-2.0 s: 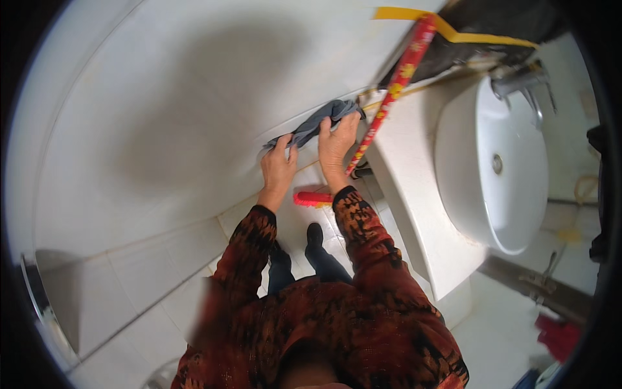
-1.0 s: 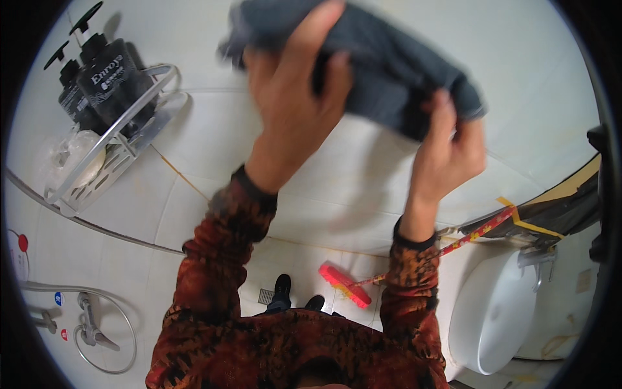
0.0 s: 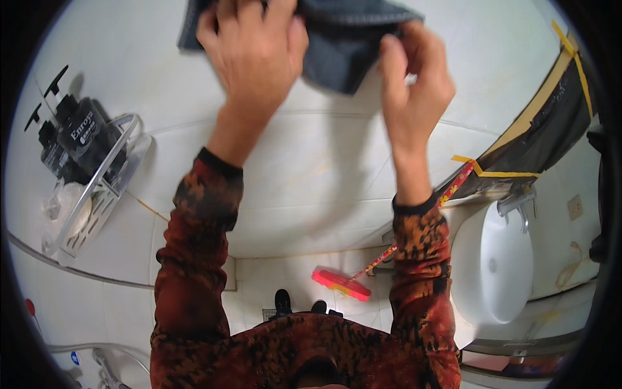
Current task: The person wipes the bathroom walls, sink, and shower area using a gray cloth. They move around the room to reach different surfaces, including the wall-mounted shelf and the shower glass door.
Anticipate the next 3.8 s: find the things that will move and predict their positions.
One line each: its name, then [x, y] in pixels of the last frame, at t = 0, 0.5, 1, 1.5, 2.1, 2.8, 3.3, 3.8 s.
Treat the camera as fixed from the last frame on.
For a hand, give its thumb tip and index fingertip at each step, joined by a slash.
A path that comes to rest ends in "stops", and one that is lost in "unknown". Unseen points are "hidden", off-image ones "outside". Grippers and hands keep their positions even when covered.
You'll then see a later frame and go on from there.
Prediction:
gray cloth: [316, 34] [328, 16] [458, 130] [532, 75] outside [230, 198] [206, 234] [183, 228]
left hand: [295, 24]/outside [277, 42]/outside [257, 73]/[242, 34] [256, 70]/[244, 32] [270, 83]/[265, 49] [233, 237]/[233, 228] [186, 233]/[185, 231] [162, 226]/[163, 224]
right hand: [389, 43]/[397, 29] [294, 49]/[297, 22] [430, 115]/[436, 104] [524, 68]/[530, 69] outside [240, 213]/[229, 202] [210, 242]/[211, 236] [198, 225]/[196, 226]

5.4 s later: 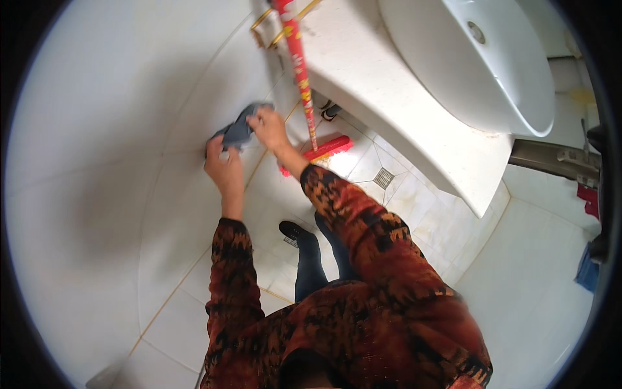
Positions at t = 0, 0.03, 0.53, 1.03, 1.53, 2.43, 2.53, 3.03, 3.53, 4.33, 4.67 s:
gray cloth: [238, 129] [239, 132] [376, 120] [359, 25] [362, 13] [494, 154] [497, 142] [506, 103] [511, 100] [478, 121] [386, 66]
left hand: [228, 142]/[222, 136] [228, 145]/[222, 139] [317, 105]/[309, 82] [252, 99]/[252, 85] [228, 98]/[230, 88] [345, 64]/[347, 52] [345, 62]/[344, 49] [335, 62]/[338, 50] [334, 63]/[338, 52] [343, 67]/[344, 53] [355, 76]/[345, 60]
right hand: [246, 115]/[256, 119] [250, 121]/[259, 127] [397, 145]/[393, 138] [333, 40]/[340, 20] [330, 20]/[337, 5] [480, 138]/[485, 134] [485, 130]/[489, 127] [501, 93]/[500, 87] [507, 86]/[506, 82] [450, 114]/[465, 110] [366, 69]/[365, 52]

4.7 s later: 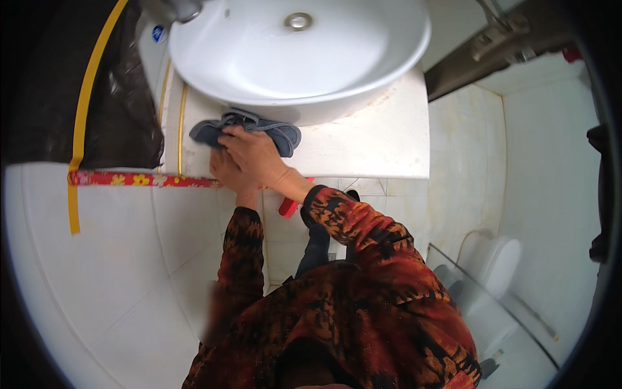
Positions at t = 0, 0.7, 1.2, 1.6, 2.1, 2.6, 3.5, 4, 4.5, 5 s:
gray cloth: [247, 132] [215, 100] [207, 124] [319, 158] [415, 116] [401, 77] hidden hidden [402, 103] [375, 126]
left hand: [246, 144]/[231, 139] [244, 177]/[238, 166] [239, 207]/[234, 198] [225, 169]/[222, 159] [229, 145]/[222, 136] [222, 151]/[217, 142] [229, 175]/[212, 171] [230, 139]/[226, 132] [236, 134]/[230, 126] [244, 136]/[238, 127]
right hand: [235, 148]/[225, 139] [217, 118]/[208, 106] [214, 147]/[204, 145] [319, 176]/[310, 167] [414, 139]/[417, 122] [396, 83]/[397, 75] [408, 33]/[411, 23] [409, 48]/[413, 37] [392, 97]/[397, 80] [366, 131]/[368, 113]

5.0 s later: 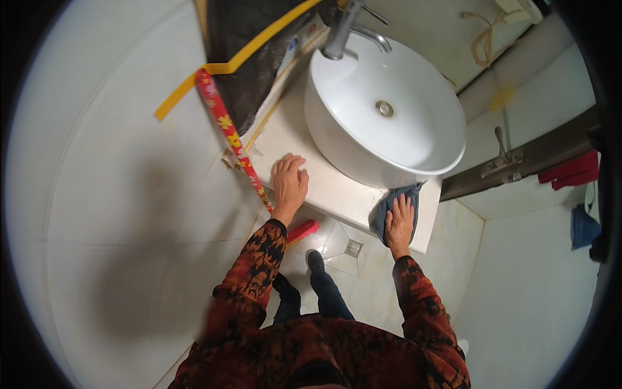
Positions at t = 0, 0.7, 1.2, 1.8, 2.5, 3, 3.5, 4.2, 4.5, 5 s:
gray cloth: [397, 211] [165, 54] hidden hidden hidden [70, 257] hidden hidden hidden [104, 201]
left hand: [302, 172]/[301, 163] [49, 240]/[27, 223] unknown
right hand: [389, 212]/[395, 199] [188, 80]/[179, 37] unknown

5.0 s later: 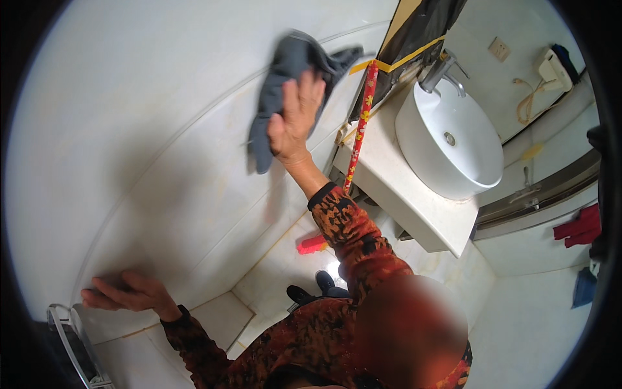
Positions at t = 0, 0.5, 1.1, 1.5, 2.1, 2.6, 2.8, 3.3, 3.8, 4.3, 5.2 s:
gray cloth: [294, 92] [341, 94] [283, 165] [309, 143] [264, 217] [235, 247] [224, 255] [175, 272] [132, 270] [173, 270] [222, 267]
left hand: [119, 275]/[93, 277] [111, 277]/[87, 280] [109, 280]/[85, 281] [115, 280]/[89, 281] [120, 272]/[95, 273] [162, 283]/[146, 276] [213, 300]/[206, 291] [186, 276]/[176, 275] [135, 321]/[130, 323] [195, 295]/[192, 298] [221, 270]/[219, 271]
right hand: [265, 118]/[280, 83] [332, 99]/[351, 84] [266, 174]/[287, 153] [295, 153]/[315, 131] [279, 191]/[277, 194] [234, 245]/[240, 240] [222, 252]/[225, 249] [190, 264]/[181, 259] [145, 312]/[126, 304] [208, 300]/[192, 298] [231, 257]/[231, 255]

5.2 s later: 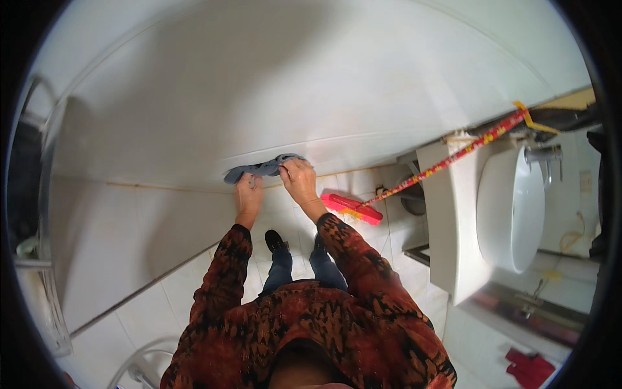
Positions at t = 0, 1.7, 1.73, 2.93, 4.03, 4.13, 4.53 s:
gray cloth: [264, 168] [288, 150] [276, 152] [139, 161] [165, 301] [172, 305] [108, 292]
left hand: [260, 171]/[256, 170] [290, 155]/[280, 150] [278, 161]/[268, 157] [105, 298]/[79, 316] [175, 308]/[167, 293] [169, 310]/[162, 291] [123, 295]/[113, 282]
right hand: [283, 164]/[285, 162] [307, 150]/[305, 143] [296, 154]/[294, 148] [155, 198]/[150, 184] [173, 311]/[149, 299] [174, 320]/[154, 313] [111, 288]/[86, 273]

